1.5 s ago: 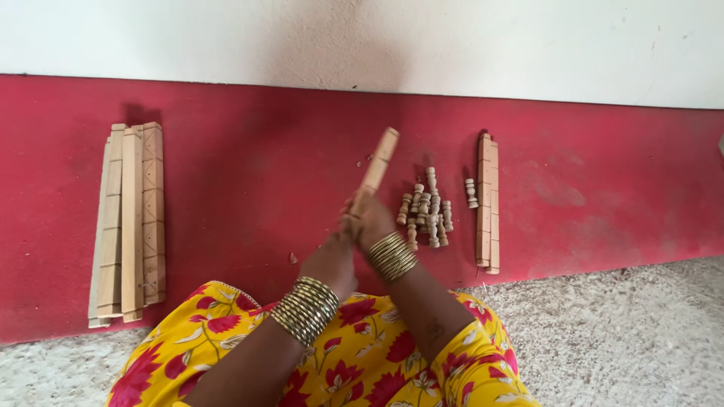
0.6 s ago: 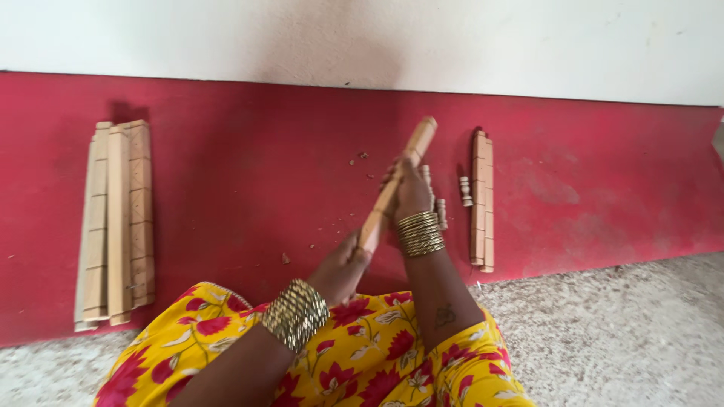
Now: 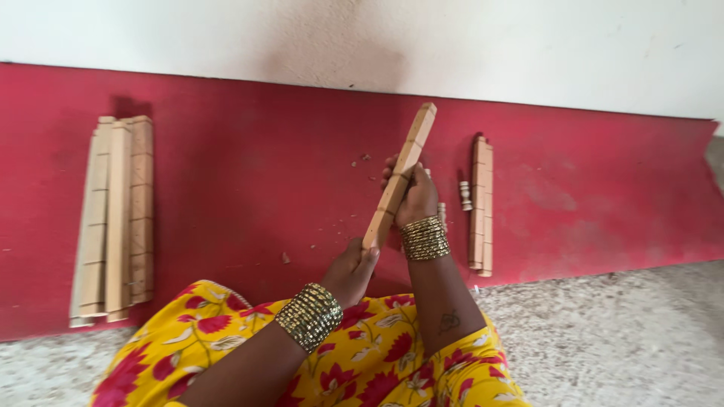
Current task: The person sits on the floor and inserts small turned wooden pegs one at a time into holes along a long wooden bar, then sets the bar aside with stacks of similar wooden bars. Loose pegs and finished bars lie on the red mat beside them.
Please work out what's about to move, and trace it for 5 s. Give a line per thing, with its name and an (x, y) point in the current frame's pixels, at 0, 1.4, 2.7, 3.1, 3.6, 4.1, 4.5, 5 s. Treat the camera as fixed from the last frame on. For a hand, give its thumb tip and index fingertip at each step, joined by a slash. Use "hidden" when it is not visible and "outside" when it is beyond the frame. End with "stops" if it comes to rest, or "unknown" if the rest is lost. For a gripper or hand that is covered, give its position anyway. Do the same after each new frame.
long grooved wooden bar: (398, 183) (361, 188) (296, 212) (283, 219) (281, 222) (290, 217) (287, 213) (287, 211)
left hand: (375, 247)/(372, 255) (363, 249)/(354, 246) (278, 195)/(282, 174) (239, 202)/(250, 206) (220, 195)/(227, 207) (241, 202)/(245, 216) (246, 193)/(252, 208) (245, 198)/(253, 211)
right hand: (420, 161)/(396, 159) (360, 179)/(354, 189) (316, 222)/(308, 217) (309, 220)/(299, 220) (326, 199)/(318, 215) (378, 214)/(383, 218) (390, 179)/(384, 180) (376, 174)/(376, 175)

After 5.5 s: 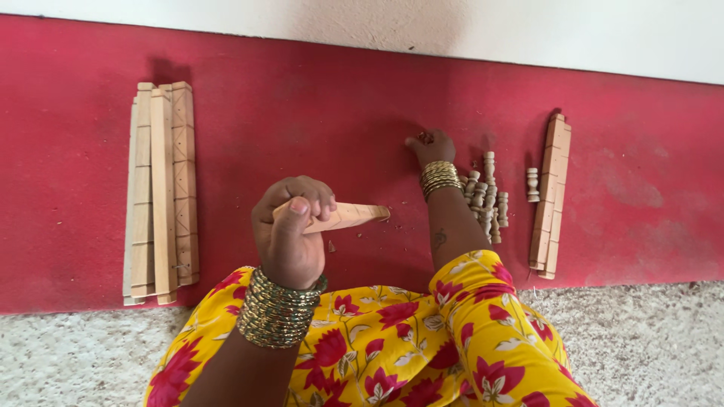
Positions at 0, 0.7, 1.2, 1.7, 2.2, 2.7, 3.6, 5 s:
long grooved wooden bar: (342, 215) (336, 215) (341, 214) (348, 217) (346, 215) (330, 193) (334, 206) (320, 204)
left hand: (301, 200)/(309, 215) (308, 187)/(319, 201) (318, 178)/(327, 197) (334, 187)/(343, 203) (325, 179)/(336, 196) (306, 165)/(322, 178) (325, 192)/(339, 179) (260, 186)/(278, 176)
right hand: (408, 138)/(424, 131) (431, 139)/(428, 145) (478, 142)/(471, 149) (420, 138)/(431, 135) (436, 160)/(431, 162) (358, 166)/(336, 169) (359, 190)/(345, 204) (369, 185)/(352, 201)

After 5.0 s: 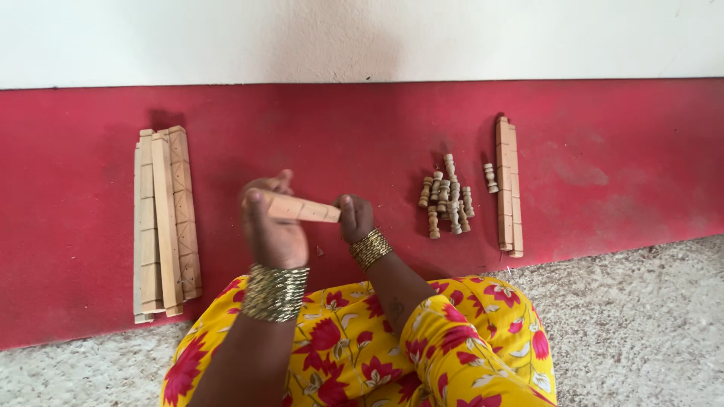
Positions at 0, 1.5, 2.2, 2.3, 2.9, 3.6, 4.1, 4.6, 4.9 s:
long grooved wooden bar: (303, 210) (375, 165) (386, 236) (382, 237) (366, 237) (354, 237) (348, 236) (347, 243) (351, 239)
left hand: (251, 192)/(265, 185) (367, 229)/(365, 214) (384, 259)/(385, 265) (376, 259)/(377, 267) (350, 259)/(359, 234) (335, 246)/(344, 234) (334, 246)/(341, 234) (358, 256)/(348, 236) (361, 253)/(353, 232)
right hand: (345, 194)/(333, 211) (434, 169)/(419, 180) (419, 197)/(401, 202) (405, 205)/(388, 210) (385, 226)/(360, 226) (367, 213)/(356, 227) (364, 205)/(351, 215) (356, 205)/(353, 228) (372, 182)/(367, 207)

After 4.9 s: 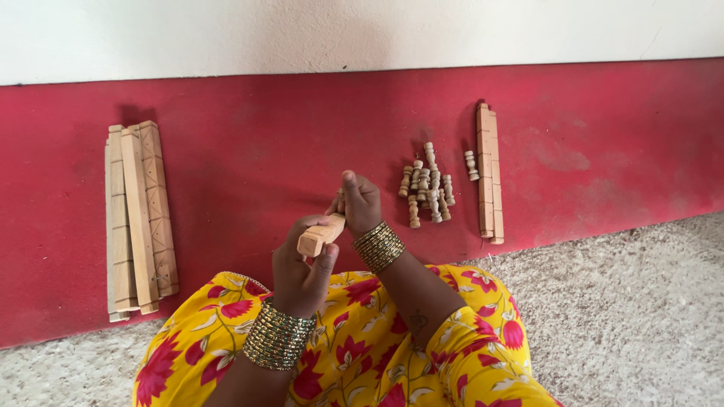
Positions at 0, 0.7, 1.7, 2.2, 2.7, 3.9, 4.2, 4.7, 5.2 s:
long grooved wooden bar: (328, 230) (327, 222) (317, 217) (303, 203) (310, 198) (296, 200) (291, 208) (288, 212) (383, 113)
small turned wooden peg: (405, 181) (405, 181) (405, 181) (405, 181) (399, 179) (378, 154) stops
left hand: (333, 243)/(326, 222) (318, 237)/(315, 217) (302, 225)/(307, 209) (276, 199)/(290, 190) (290, 193)/(301, 182) (254, 184)/(254, 176) (238, 195)/(238, 194) (242, 216)/(240, 204) (310, 185)/(339, 176)
right hand: (350, 172)/(346, 197) (392, 153)/(387, 172) (431, 144)/(423, 158) (398, 194)/(400, 176) (405, 179)/(409, 179) (320, 180)/(307, 181) (325, 203)/(324, 200) (291, 216)/(293, 212) (380, 165)/(334, 178)

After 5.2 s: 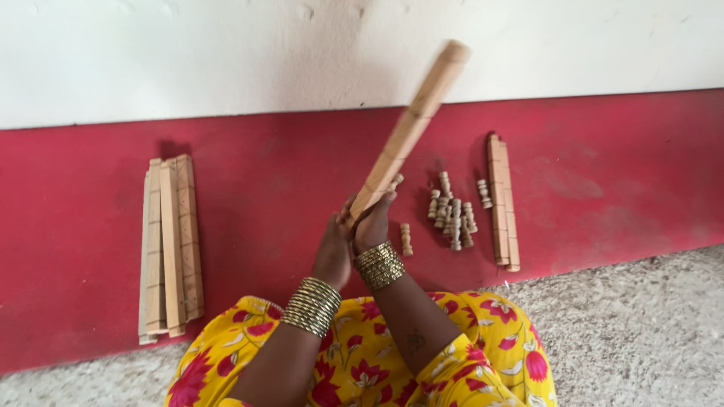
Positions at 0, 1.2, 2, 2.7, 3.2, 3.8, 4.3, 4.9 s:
long grooved wooden bar: (398, 147) (370, 236) (352, 225) (352, 241) (310, 216) (297, 238) (295, 245) (299, 246)
left hand: (330, 214)/(357, 206) (366, 285)/(377, 253) (349, 265)/(356, 253) (340, 270)/(349, 258) (276, 234)/(293, 204) (263, 232)/(294, 227) (258, 240)/(289, 235) (270, 239)/(292, 233)
right hand: (396, 195)/(352, 208) (373, 241)/(357, 236) (363, 270)/(333, 247) (357, 252)/(336, 250) (375, 203)/(371, 214) (379, 199)/(376, 211) (347, 217)/(349, 217) (323, 237)/(325, 227)

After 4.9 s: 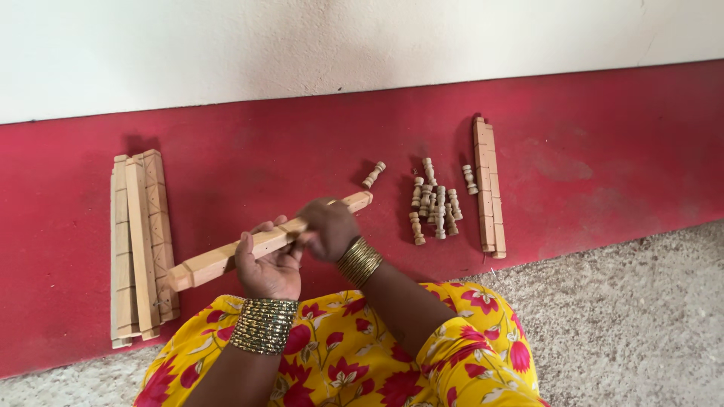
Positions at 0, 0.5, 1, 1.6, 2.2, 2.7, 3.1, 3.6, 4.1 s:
long grooved wooden bar: (275, 240) (178, 232) (188, 164) (235, 162) (378, 194) (397, 255) (350, 224) (190, 200) (150, 216)
left hand: (243, 234)/(267, 227) (256, 216)/(266, 210) (275, 215)/(275, 201) (286, 200)/(289, 199) (383, 260)/(362, 227) (407, 318)/(404, 271) (356, 275)/(347, 233) (220, 226)/(207, 213) (183, 239)/(162, 226)
right hand: (299, 230)/(303, 219) (316, 205)/(315, 215) (338, 205)/(303, 221) (346, 188)/(336, 202) (400, 155)/(385, 163) (429, 142)/(414, 151) (390, 159)/(372, 161) (217, 203)/(210, 209) (190, 231)/(190, 225)

